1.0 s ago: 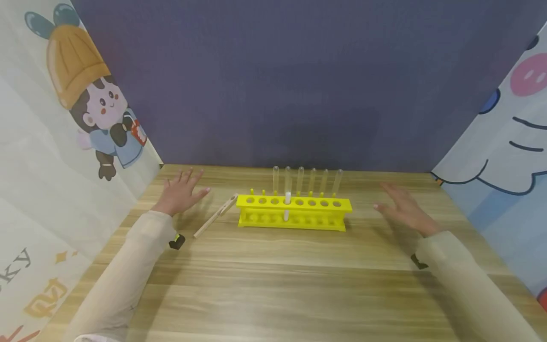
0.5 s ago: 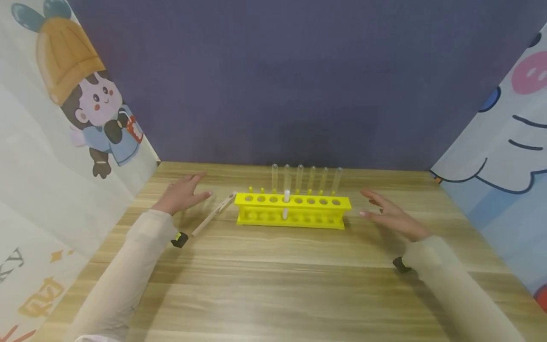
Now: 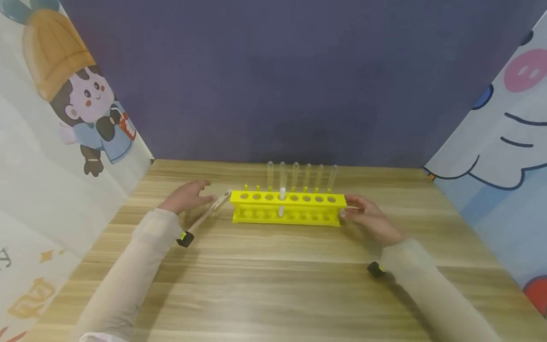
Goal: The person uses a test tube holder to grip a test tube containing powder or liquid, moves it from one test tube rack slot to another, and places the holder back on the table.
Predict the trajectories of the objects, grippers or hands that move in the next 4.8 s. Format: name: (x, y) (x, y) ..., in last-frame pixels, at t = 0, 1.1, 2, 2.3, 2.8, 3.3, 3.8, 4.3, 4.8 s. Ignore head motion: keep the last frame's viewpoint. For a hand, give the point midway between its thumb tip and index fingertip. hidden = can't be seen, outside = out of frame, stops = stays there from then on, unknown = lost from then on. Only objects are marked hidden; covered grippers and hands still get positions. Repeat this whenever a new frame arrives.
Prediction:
wooden test tube holder: (212, 209) (214, 206) (208, 187) (205, 178) (212, 172) (228, 167) (239, 168) (248, 170) (255, 171)
left hand: (213, 190) (218, 210) (210, 190) (208, 180) (213, 180) (228, 174) (239, 175) (248, 178) (254, 179)

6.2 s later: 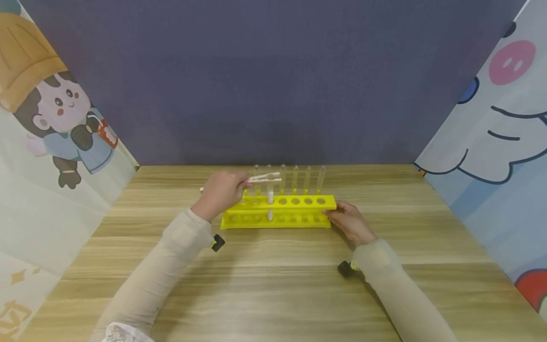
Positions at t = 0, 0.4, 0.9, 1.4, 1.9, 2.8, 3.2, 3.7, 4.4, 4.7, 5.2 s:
wooden test tube holder: (249, 180) (248, 185) (249, 189) (249, 193) (250, 195) (250, 196) (249, 197) (249, 196) (247, 192) (247, 189) (246, 184)
glass test tube with white powder: (271, 195) (271, 195) (271, 195) (271, 195) (271, 195) (270, 194) (270, 194) (270, 194) (269, 190) (269, 188) (268, 183)
left hand: (249, 187) (249, 191) (250, 196) (250, 201) (250, 203) (250, 205) (250, 206) (249, 206) (247, 200) (246, 198) (245, 191)

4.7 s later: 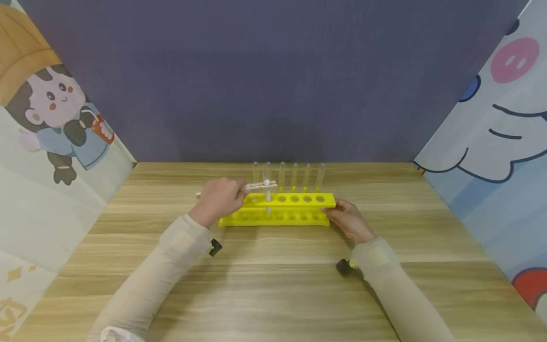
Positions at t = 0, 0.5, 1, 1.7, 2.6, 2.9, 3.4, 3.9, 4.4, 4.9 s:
wooden test tube holder: (245, 187) (244, 182) (244, 177) (246, 173) (251, 174) (253, 174) (256, 179) (257, 181) (258, 185) (259, 190)
glass test tube with white powder: (268, 186) (267, 181) (267, 177) (270, 173) (275, 173) (277, 173) (279, 178) (280, 181) (281, 186) (282, 189)
left hand: (245, 196) (243, 189) (243, 184) (245, 181) (252, 181) (253, 182) (256, 185) (257, 189) (258, 193) (260, 197)

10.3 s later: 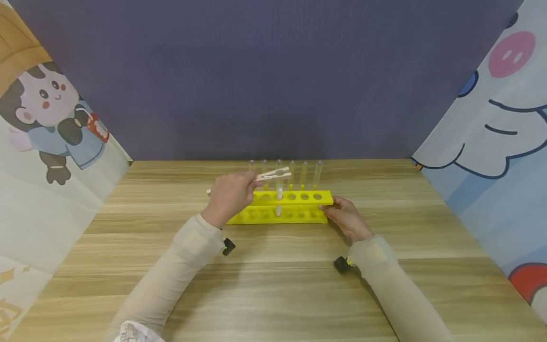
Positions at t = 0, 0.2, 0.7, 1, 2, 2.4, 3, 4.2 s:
wooden test tube holder: (257, 178) (257, 178) (256, 177) (249, 177) (214, 178) (202, 181) (197, 193) (193, 211)
left hand: (258, 186) (257, 186) (256, 186) (251, 186) (219, 178) (208, 181) (201, 194) (202, 209)

